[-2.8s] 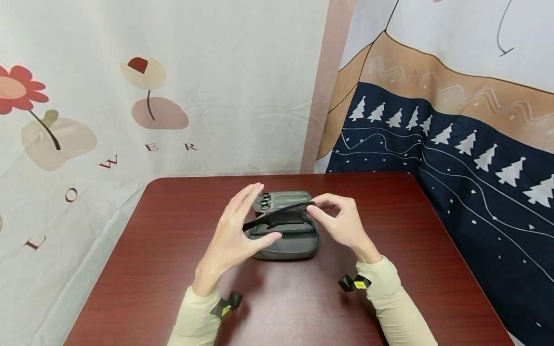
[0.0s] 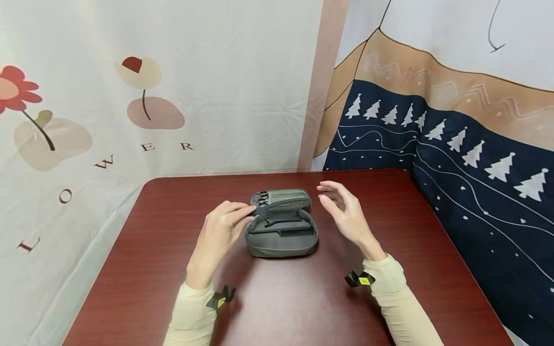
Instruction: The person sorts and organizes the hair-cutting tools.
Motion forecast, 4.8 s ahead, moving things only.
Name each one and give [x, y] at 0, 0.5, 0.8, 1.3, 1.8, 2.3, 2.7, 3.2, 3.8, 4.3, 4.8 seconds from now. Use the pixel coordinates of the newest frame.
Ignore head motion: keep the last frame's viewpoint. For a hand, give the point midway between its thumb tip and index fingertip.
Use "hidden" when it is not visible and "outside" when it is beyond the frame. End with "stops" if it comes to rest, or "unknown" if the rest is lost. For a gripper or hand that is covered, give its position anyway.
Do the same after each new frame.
black comb with handle: [279, 205] [279, 216] [280, 224] [281, 230] [281, 234] [281, 237] stops
left hand: [247, 214] [246, 220] [249, 226] [252, 232] [253, 233] [259, 235] [262, 237] stops
right hand: [313, 192] [315, 205] [312, 214] [307, 225] stops

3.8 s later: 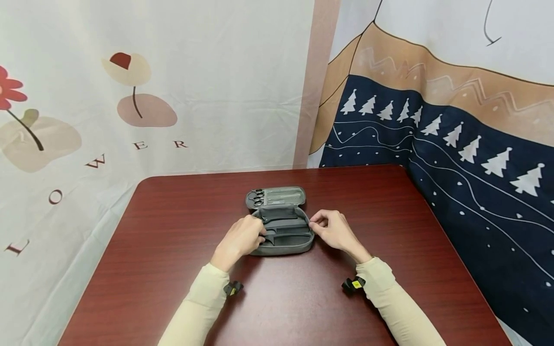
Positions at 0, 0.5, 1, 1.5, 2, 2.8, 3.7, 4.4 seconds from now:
left hand: [255, 241] [257, 242] [258, 240] [258, 240] [262, 226] [239, 193] [240, 197] [241, 200]

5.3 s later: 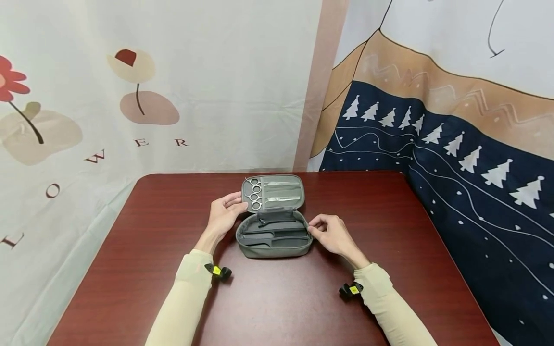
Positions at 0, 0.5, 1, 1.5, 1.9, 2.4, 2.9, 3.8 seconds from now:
left hand: [237, 198] [236, 198] [235, 200] [236, 206] [236, 212] [235, 217] [234, 221] [235, 225]

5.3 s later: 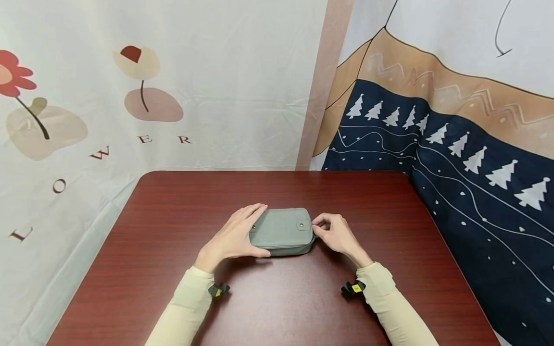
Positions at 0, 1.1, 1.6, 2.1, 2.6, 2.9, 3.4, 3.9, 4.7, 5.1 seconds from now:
right hand: [305, 228] [305, 227] [305, 221] [302, 209] [292, 205] [287, 206] [289, 209] [290, 212] stops

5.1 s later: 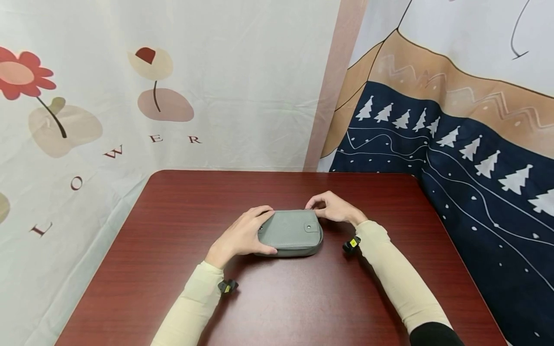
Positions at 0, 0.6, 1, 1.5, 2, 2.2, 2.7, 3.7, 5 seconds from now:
right hand: [301, 214] [305, 211] [310, 214] [315, 219] [317, 224] [318, 228] [319, 239] [315, 252] [298, 257]

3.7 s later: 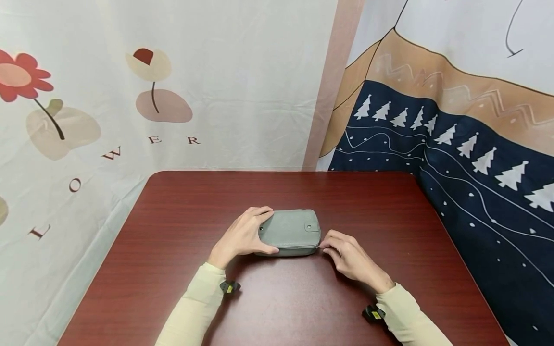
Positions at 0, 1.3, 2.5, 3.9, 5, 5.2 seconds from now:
right hand: [315, 251] [298, 256] [285, 257] [285, 249] [294, 229] [295, 228]

